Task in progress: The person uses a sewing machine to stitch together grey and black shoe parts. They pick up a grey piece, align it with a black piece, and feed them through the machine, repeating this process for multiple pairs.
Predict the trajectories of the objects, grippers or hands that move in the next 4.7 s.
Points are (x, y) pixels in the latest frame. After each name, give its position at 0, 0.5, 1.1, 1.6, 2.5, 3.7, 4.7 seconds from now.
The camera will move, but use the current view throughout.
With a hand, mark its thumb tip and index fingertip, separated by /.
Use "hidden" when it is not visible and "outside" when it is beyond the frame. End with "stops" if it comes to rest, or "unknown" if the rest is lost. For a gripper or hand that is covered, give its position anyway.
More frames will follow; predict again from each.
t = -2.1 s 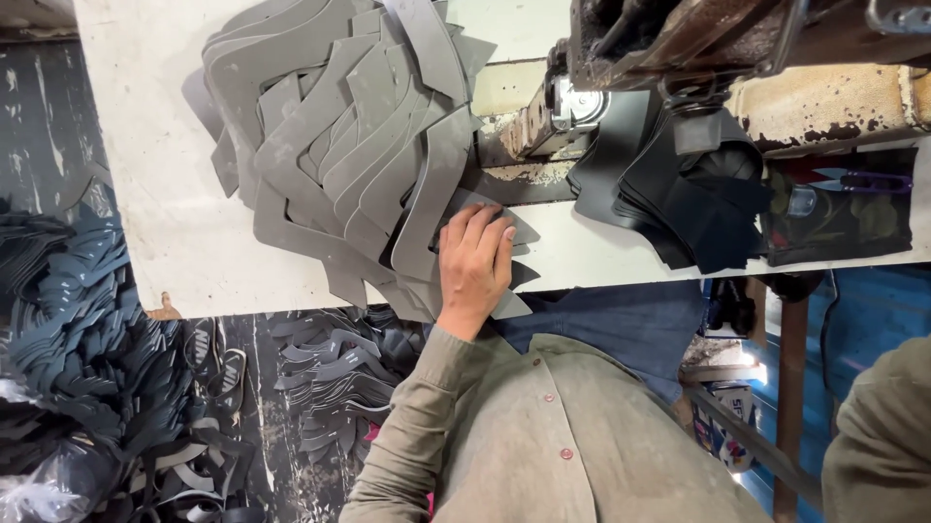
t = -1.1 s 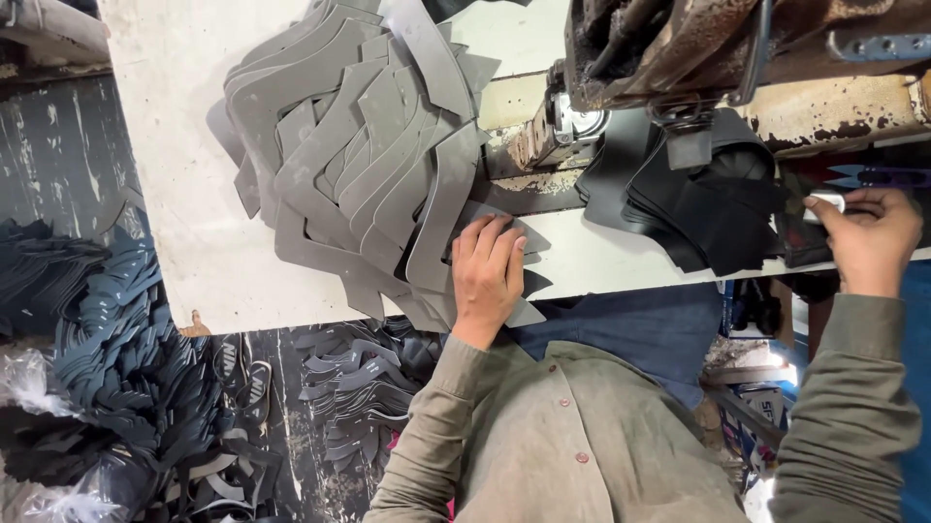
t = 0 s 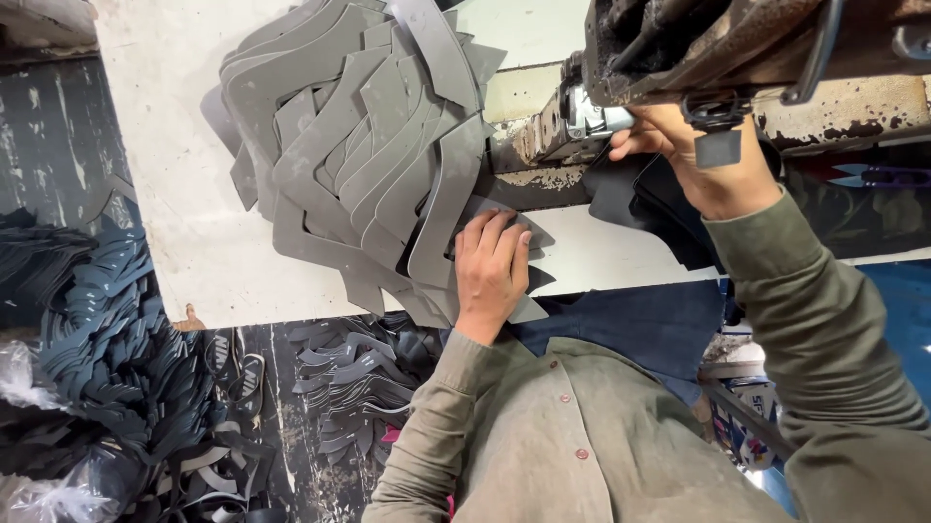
grey curved shoe piece: (448, 195) (448, 195) (448, 195) (470, 153) (532, 206) (560, 197) (555, 211)
left hand: (525, 234)/(520, 226) (526, 236)/(520, 228) (526, 235)/(521, 227) (476, 182)/(467, 158) (512, 123)/(510, 92) (562, 100)/(565, 68) (557, 79)/(565, 58)
right hand: (662, 111)/(642, 97) (681, 103)/(662, 106) (625, 114)/(614, 125) (649, 174)/(632, 140) (707, 174)/(644, 187) (663, 117)/(662, 111) (645, 115)/(667, 105)

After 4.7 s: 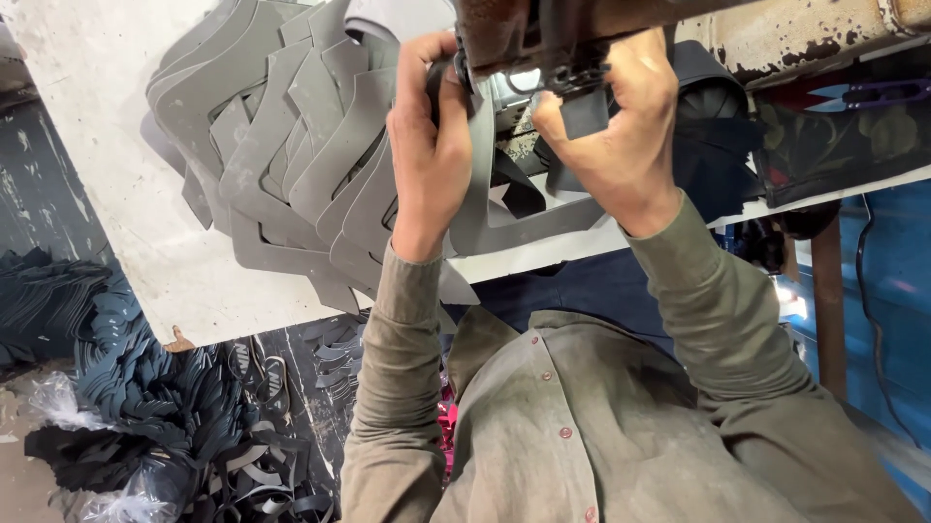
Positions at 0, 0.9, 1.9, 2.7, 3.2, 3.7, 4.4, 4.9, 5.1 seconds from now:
grey curved shoe piece: (476, 211) (497, 226) (486, 158) (489, 146) (470, 120) (434, 31) (436, 51) stops
black curved shoe piece: (512, 182) hidden (453, 190) (448, 142) (435, 89) hidden hidden hidden hidden
grey curved shoe piece: hidden hidden hidden hidden hidden hidden (333, 237) (494, 281) (498, 267)
black curved shoe piece: hidden hidden hidden hidden hidden (644, 136) (579, 174) (486, 323) (478, 297)
left hand: (452, 69)/(455, 46) (486, 126)/(458, 68) (492, 172)/(466, 134) (469, 130)/(451, 87) (479, 161)/(467, 112) (461, 73)/(455, 49) (328, 247)/(324, 237) (448, 223)/(470, 196) (469, 191)/(491, 152)
right hand: (549, 96)/(568, 82) (512, 224)/(523, 223) (522, 149)/(528, 134) (513, 179)/(505, 179) (509, 168)/(499, 169) (627, 143)/(665, 121) (564, 211)/(559, 205) (526, 296)/(518, 294) (529, 302)/(521, 299)

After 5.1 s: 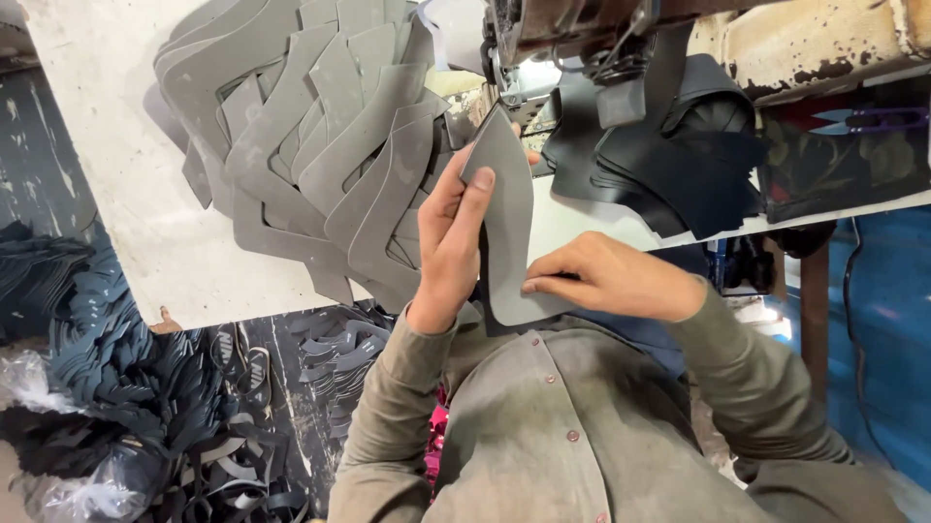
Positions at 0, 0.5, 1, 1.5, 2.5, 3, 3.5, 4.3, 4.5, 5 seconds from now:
grey curved shoe piece: (508, 254) (481, 242) (488, 227) (498, 152) (503, 123) (484, 116) (503, 99) hidden hidden hidden
black curved shoe piece: (486, 283) (455, 292) (456, 124) (482, 202) (466, 119) (450, 132) (461, 94) hidden hidden hidden
left hand: (486, 173)/(510, 136) (487, 137)/(491, 95) (508, 118)/(486, 70) (519, 182)/(493, 134) (488, 124)/(479, 74) (481, 138)/(468, 81) (494, 85)/(486, 59) (430, 191)/(383, 152) (404, 178)/(362, 145) (381, 198)/(334, 175)
right hand: (536, 291)/(527, 289) (487, 269)/(481, 267) (513, 231)/(508, 228) (534, 160)/(540, 147) (528, 164)/(522, 164) (513, 136)/(509, 138) (527, 113)/(520, 113) (664, 9)/outside (665, 15)/outside (651, 152)/(685, 144)

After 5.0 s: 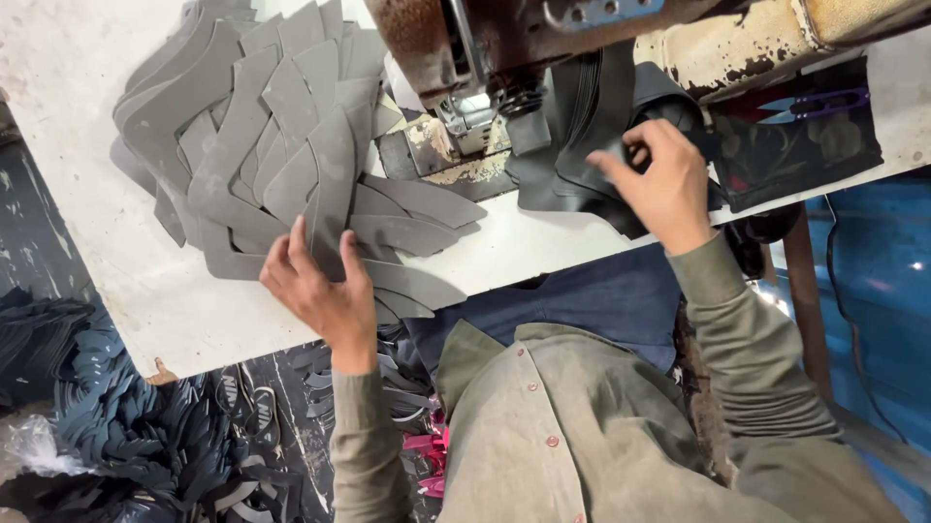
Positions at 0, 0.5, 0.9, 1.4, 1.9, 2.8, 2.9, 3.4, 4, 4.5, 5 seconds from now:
grey curved shoe piece: (332, 196) (319, 266) (433, 291) (452, 262) (429, 249) (433, 170) (437, 158) (454, 146) (484, 141) (479, 162) (480, 187)
black curved shoe piece: (604, 145) (562, 171) (458, 270) (484, 262) (387, 146) (415, 203) (414, 196) (394, 123) (420, 138) (430, 168) (440, 198)
left hand: (346, 232)/(297, 216) (320, 287)/(314, 276) (398, 251)/(419, 234) (430, 188)/(420, 141) (419, 135)/(415, 126) (451, 184)/(418, 147) (445, 171)/(414, 133) (402, 107)/(395, 79) (432, 99)/(430, 61) (428, 134)/(412, 99) (439, 163)/(415, 117)
right hand: (598, 157)/(629, 147) (555, 208)/(548, 198) (470, 299)/(463, 288) (460, 303)/(459, 300) (451, 274)/(447, 271) (471, 162)/(477, 146) (476, 151)/(479, 135) (497, 150)/(489, 133) (877, 130)/(867, 97) (871, 128)/(851, 97) (751, 133)/(756, 111)

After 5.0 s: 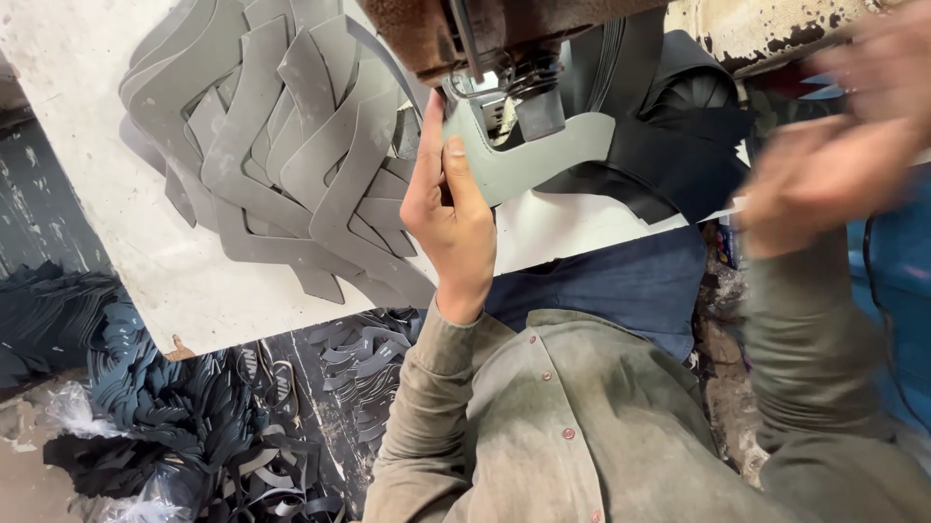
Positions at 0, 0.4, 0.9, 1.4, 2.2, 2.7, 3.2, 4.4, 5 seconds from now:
grey curved shoe piece: (498, 171) (475, 169) (461, 137) (474, 134) (448, 140) (440, 113) (383, 54) hidden hidden
black curved shoe piece: (455, 183) (464, 210) (440, 177) (409, 107) (414, 155) (409, 123) hidden hidden hidden
grey curved shoe piece: hidden hidden hidden hidden hidden hidden hidden (426, 219) (473, 249)
black curved shoe piece: hidden hidden hidden hidden hidden hidden (626, 126) (467, 266) (427, 204)
left hand: (454, 145)/(429, 95) (484, 175)/(441, 116) (471, 152)/(437, 101) (441, 109)/(416, 73) (442, 137)/(411, 85) (449, 127)/(431, 84) (397, 102)/(371, 64) (405, 251)/(413, 244) (451, 181)/(441, 133)
right hand: (801, 112)/(807, 87) (510, 147)/(505, 134) (539, 128)/(513, 118) (503, 141)/(498, 126) (477, 169)/(475, 172) (481, 133)/(473, 133) (634, 140)/(660, 126) (441, 269)/(440, 264) (474, 299)/(472, 294)

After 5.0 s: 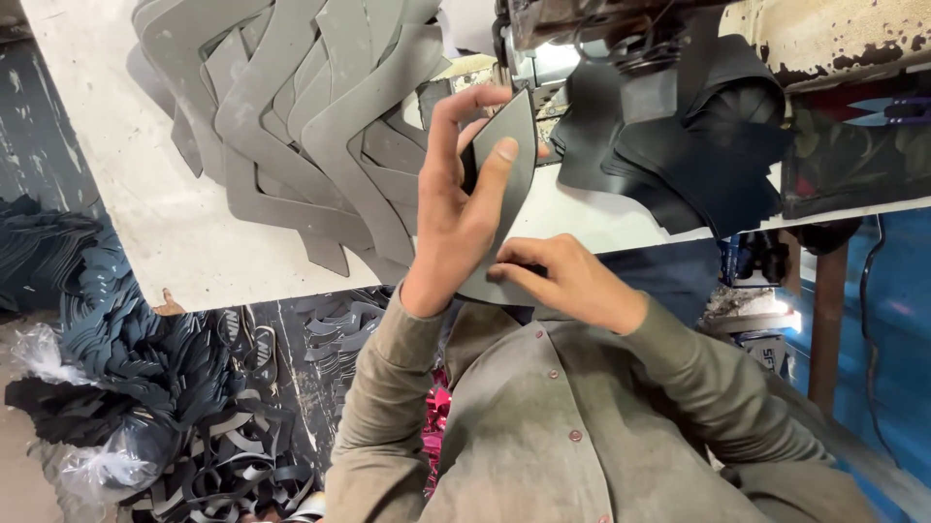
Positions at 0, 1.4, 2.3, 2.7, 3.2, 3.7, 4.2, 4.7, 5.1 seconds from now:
grey curved shoe piece: (502, 225) (515, 111) (505, 116) (504, 95) outside outside stops
black curved shoe piece: (470, 167) (474, 157) (455, 126) (451, 113) (437, 51) hidden hidden hidden hidden
grey curved shoe piece: (327, 145) (327, 145) (327, 145) (327, 145) (327, 145) (336, 144) (462, 188) (510, 218) (481, 218)
black curved shoe piece: hidden hidden hidden hidden (664, 114) (691, 101) (506, 178) (471, 162) (452, 115)
left hand: (508, 143)/(505, 87) (511, 141)/(484, 96) (482, 119)/(467, 73) (490, 126)/(478, 74) (471, 40)/(467, 27) (340, 152)/(302, 142) (451, 218)/(460, 200) (509, 145)/(502, 84) (491, 108)/(485, 69)
right hand: (500, 276)/(497, 271) (553, 109)/(563, 94) (522, 144)/(517, 145) (525, 123)/(515, 125) (646, 118)/(656, 94) (701, 112)/(716, 113) (499, 221)/(491, 214) (518, 278)/(514, 270) (489, 262)/(485, 260)

